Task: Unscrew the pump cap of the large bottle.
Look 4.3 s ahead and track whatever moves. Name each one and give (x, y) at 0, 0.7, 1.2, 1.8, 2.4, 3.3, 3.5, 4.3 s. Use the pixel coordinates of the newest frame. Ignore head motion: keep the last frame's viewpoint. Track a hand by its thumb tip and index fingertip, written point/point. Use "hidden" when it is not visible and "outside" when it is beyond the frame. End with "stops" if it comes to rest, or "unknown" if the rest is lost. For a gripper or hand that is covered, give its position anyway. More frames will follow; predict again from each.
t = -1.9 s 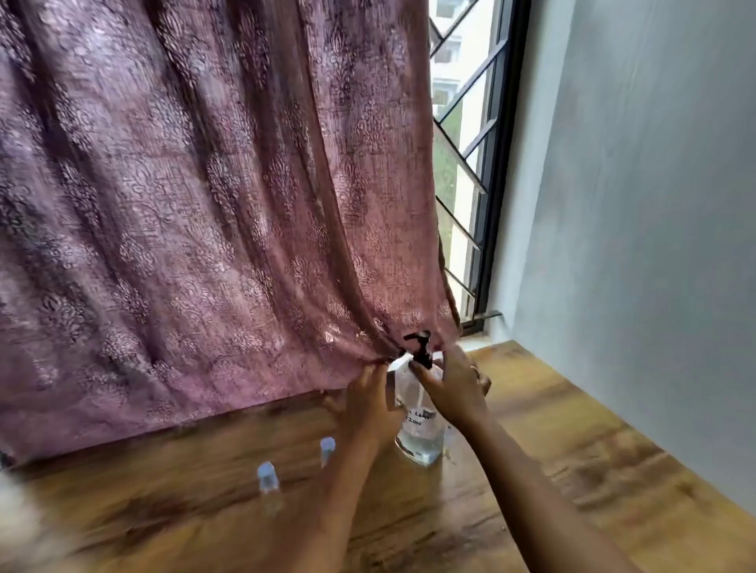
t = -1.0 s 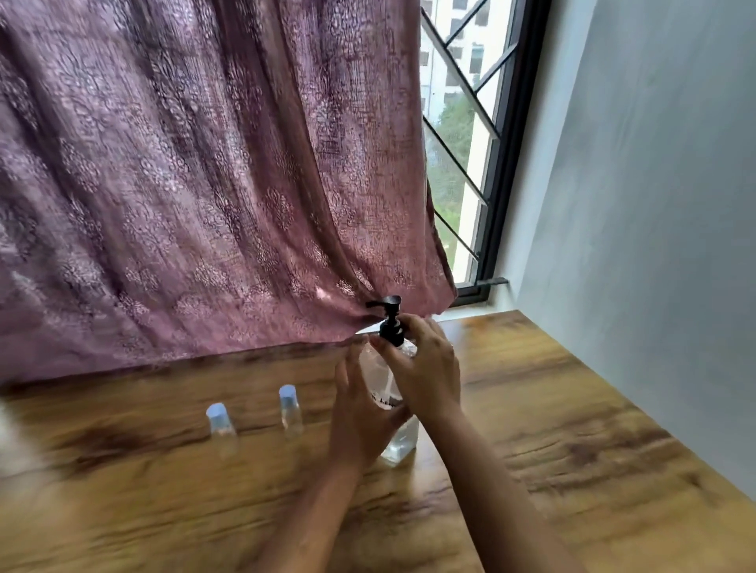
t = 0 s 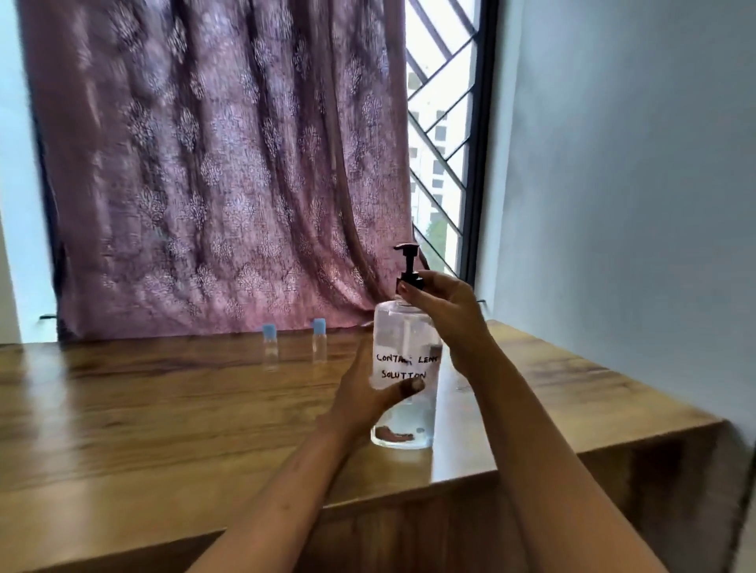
right hand: (398, 289)/(400, 278) (397, 281)/(396, 276) (388, 281)/(414, 263) (385, 273)/(407, 259) (391, 271)/(401, 265) (381, 278)/(398, 264) (401, 274)/(393, 264) (381, 277)/(385, 264)

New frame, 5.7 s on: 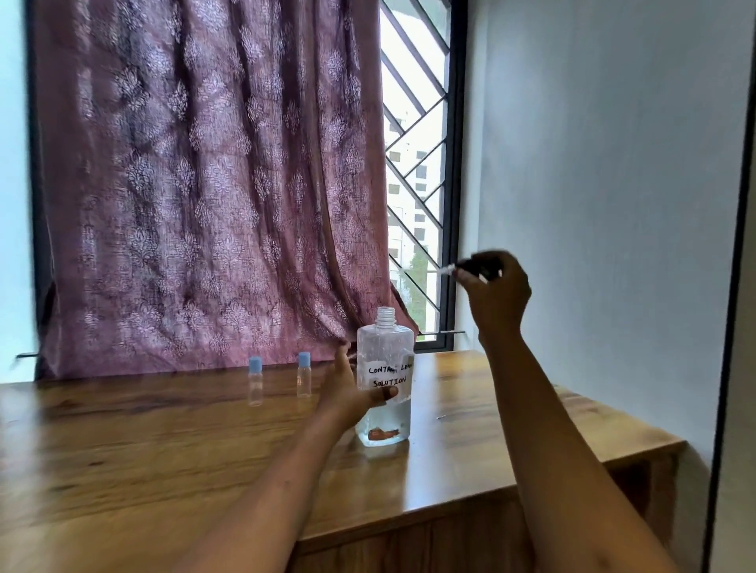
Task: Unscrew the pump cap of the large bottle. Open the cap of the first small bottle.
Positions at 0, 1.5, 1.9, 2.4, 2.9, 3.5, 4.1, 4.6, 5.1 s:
black pump cap: (480, 267) (434, 421) stops
small clear bottle: (304, 380) (304, 380) (302, 379) (291, 390) (306, 414) stops
small blue cap: (304, 359) (304, 359) (303, 358) (292, 368) (306, 383) stops
left hand: (395, 390)/(350, 345) (285, 395)/(272, 377) (260, 394)/(259, 376) (290, 399)/(279, 381) (305, 429)/(310, 407) (306, 431)/(313, 413) stops
right hand: (453, 271)/(469, 259) (295, 392)/(293, 376) (299, 374)/(325, 365) (283, 391)/(293, 382) (298, 391)/(307, 380) (299, 389)/(302, 385) (300, 383)/(292, 370) (302, 380)/(301, 373) (302, 380)/(298, 373)

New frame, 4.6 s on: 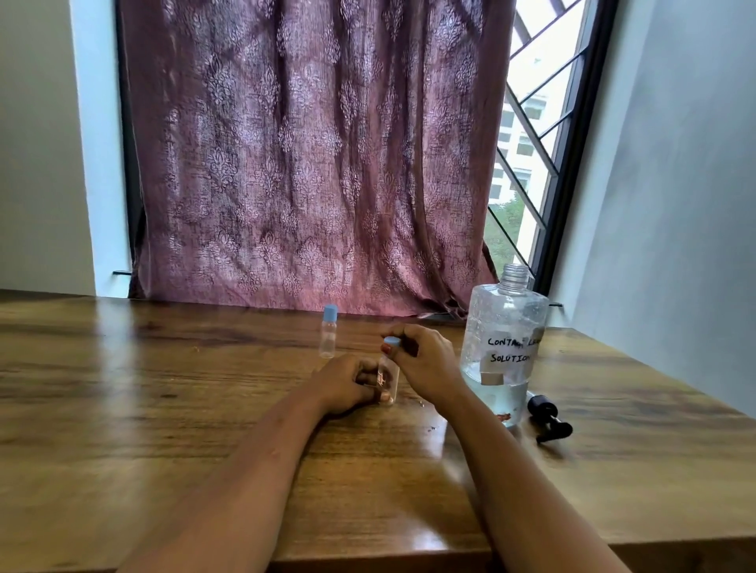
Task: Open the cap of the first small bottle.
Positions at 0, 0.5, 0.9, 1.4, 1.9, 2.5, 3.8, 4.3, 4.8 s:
small clear bottle: (387, 379) (387, 379) (388, 379) (388, 378) (388, 378) (388, 378) (372, 373) (378, 373) (387, 374)
small blue cap: (391, 344) (390, 343) (392, 344) (392, 343) (393, 340) (392, 340) (397, 370) (398, 375) (400, 381)
left hand: (385, 402)/(398, 384) (380, 400)/(396, 381) (382, 401)/(394, 381) (383, 400)/(394, 382) (380, 397)/(393, 379) (381, 401)/(396, 383) (372, 399)/(382, 374) (385, 403)/(385, 372) (393, 391)/(387, 360)
right hand: (385, 342)/(384, 333) (386, 342)/(382, 332) (378, 345)/(388, 340) (382, 344)/(382, 334) (383, 341)/(383, 332) (388, 343)/(381, 326) (396, 367)/(401, 359) (404, 365)/(404, 342) (466, 328)/(525, 291)

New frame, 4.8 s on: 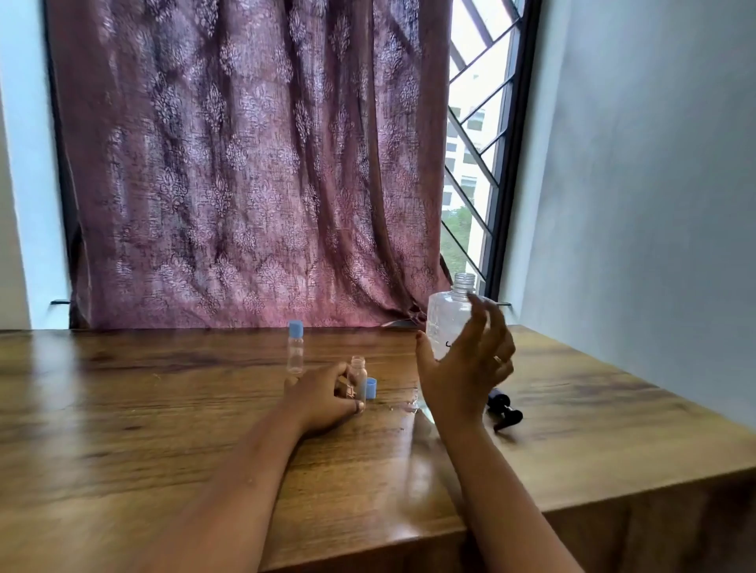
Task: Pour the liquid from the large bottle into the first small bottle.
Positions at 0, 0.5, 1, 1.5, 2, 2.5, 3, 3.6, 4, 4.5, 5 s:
large clear labelled bottle: (454, 348) (442, 346) (434, 343) (427, 354) (425, 356) (425, 356) (425, 355) (428, 351) stops
small clear bottle: (356, 383) (349, 383) (352, 382) (348, 381) (342, 377) stops
left hand: (363, 398)/(355, 370) (355, 395)/(351, 367) (359, 388)/(358, 355) (362, 387)/(354, 360) (348, 387)/(347, 365) (351, 387)/(348, 367) (355, 387)/(346, 369) stops
right hand: (426, 333)/(474, 297) (409, 350)/(480, 292) (420, 374)/(429, 297) (432, 387)/(406, 315) (431, 384)/(397, 317) (433, 382)/(393, 317) (435, 377)/(389, 317) (435, 374)/(389, 317) (434, 369)/(389, 315) stops

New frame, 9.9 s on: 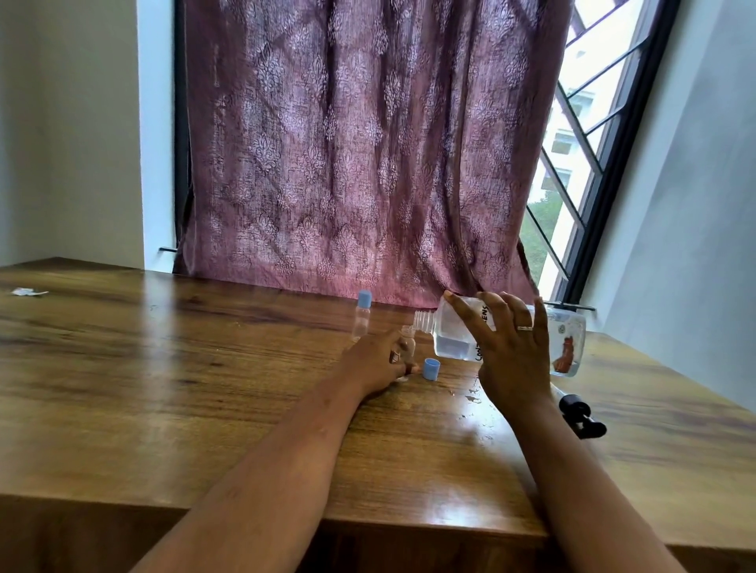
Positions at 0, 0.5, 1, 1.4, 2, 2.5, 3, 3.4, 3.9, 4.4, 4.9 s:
right hand: (508, 348)/(461, 289) (507, 346)/(461, 289) (507, 347)/(461, 290) (508, 348)/(461, 290) (508, 352)/(460, 290) (506, 350)/(460, 290) (507, 351)/(460, 289) (506, 354)/(459, 290) (488, 365)/(480, 284) (466, 334)/(548, 280) (475, 334)/(550, 286)

